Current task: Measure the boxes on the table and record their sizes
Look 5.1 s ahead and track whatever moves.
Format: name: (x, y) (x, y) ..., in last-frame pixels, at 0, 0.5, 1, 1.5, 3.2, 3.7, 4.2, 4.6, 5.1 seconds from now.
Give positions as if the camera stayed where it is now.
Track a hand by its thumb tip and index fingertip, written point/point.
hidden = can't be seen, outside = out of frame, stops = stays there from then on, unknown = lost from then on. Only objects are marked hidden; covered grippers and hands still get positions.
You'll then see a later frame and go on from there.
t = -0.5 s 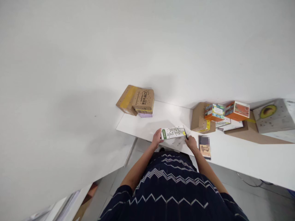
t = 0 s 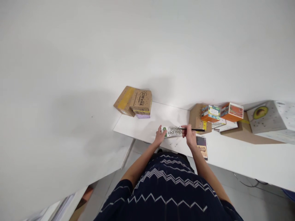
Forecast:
white and green Super Meal box: (173, 132) (173, 131) (173, 132) (173, 132) (170, 132) (175, 131) (180, 130) (171, 129) (162, 116)
black pen: (193, 130) (177, 131) (176, 131) (192, 135) (186, 135) stops
smartphone with patterned case: (202, 147) (202, 147) (202, 147) (202, 147) (182, 141) (172, 141) (172, 141) (196, 147) (200, 147)
right hand: (189, 124)/(182, 127) (171, 129)/(171, 130) (171, 129)/(170, 130) (185, 133)/(184, 135) (188, 136)/(176, 136) (176, 135)/(166, 135) (176, 134)/(166, 134) (201, 142)/(193, 139) (196, 145)/(204, 143)

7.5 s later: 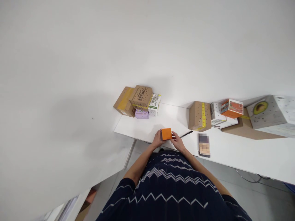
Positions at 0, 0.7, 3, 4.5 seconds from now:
black pen: (185, 134) (185, 134) (185, 134) (182, 126)
small orange and teal box: (166, 134) (166, 134) (171, 132) (170, 130)
right hand: (171, 139)/(170, 132) (172, 137)/(173, 132) (178, 134)/(175, 129) (178, 125)/(178, 124)

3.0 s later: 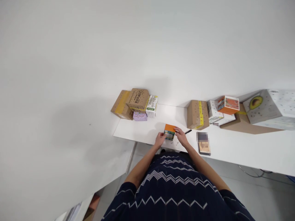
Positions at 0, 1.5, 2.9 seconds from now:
black pen: (187, 133) (180, 126) (176, 130)
right hand: (177, 134)/(174, 129) (177, 125)/(176, 124) (170, 127)/(170, 128)

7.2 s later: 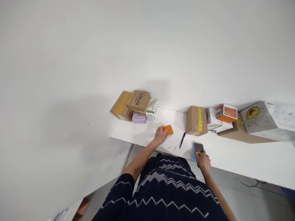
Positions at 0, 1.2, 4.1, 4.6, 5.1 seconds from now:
smartphone with patterned case: (199, 152) (205, 151) stops
small orange and teal box: (168, 130) (160, 110) stops
dotted cardboard box with yellow tape: (196, 120) (200, 117) (183, 136) (183, 137) (183, 138)
left hand: (166, 136)/(167, 131) (169, 131)/(170, 125) unknown
right hand: (196, 151)/(202, 151) (190, 126)/(202, 123) (194, 131)/(186, 131) (195, 132)/(185, 133) (189, 135)/(186, 136)

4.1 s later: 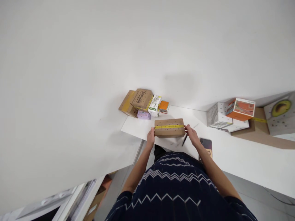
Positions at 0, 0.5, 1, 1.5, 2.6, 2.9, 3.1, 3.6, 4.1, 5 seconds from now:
black pen: (185, 140) (185, 140) (185, 140) (189, 137) (183, 127) (182, 127) (181, 127) (182, 127) (190, 129) (183, 131)
right hand: (189, 125)/(183, 126) (189, 126)/(183, 128) (188, 130)/(187, 132) (187, 136)/(189, 139) (176, 124)/(176, 125) (176, 123)/(175, 125) (176, 123)/(175, 124) (177, 123)/(176, 125) (188, 130)/(189, 132) (199, 148)/(209, 143)

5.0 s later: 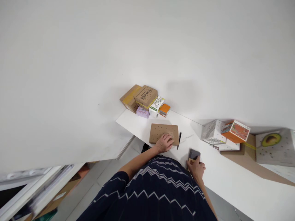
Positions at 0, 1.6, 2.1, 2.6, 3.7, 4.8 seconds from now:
smartphone with patterned case: (194, 158) (169, 141) (170, 141) (175, 140) (198, 161) (203, 157)
dotted cardboard box with yellow tape: (164, 134) (162, 134) (162, 134) (162, 133) (153, 128) (142, 122)
orange box with white-bordered picture: (236, 131) (236, 131) (236, 131) (236, 131) (236, 131) (186, 129)
right hand: (188, 159)/(198, 156) (173, 136)/(163, 134) (174, 136)/(164, 134) (178, 136)/(171, 135) (198, 157)/(203, 155) (184, 132)/(193, 124)

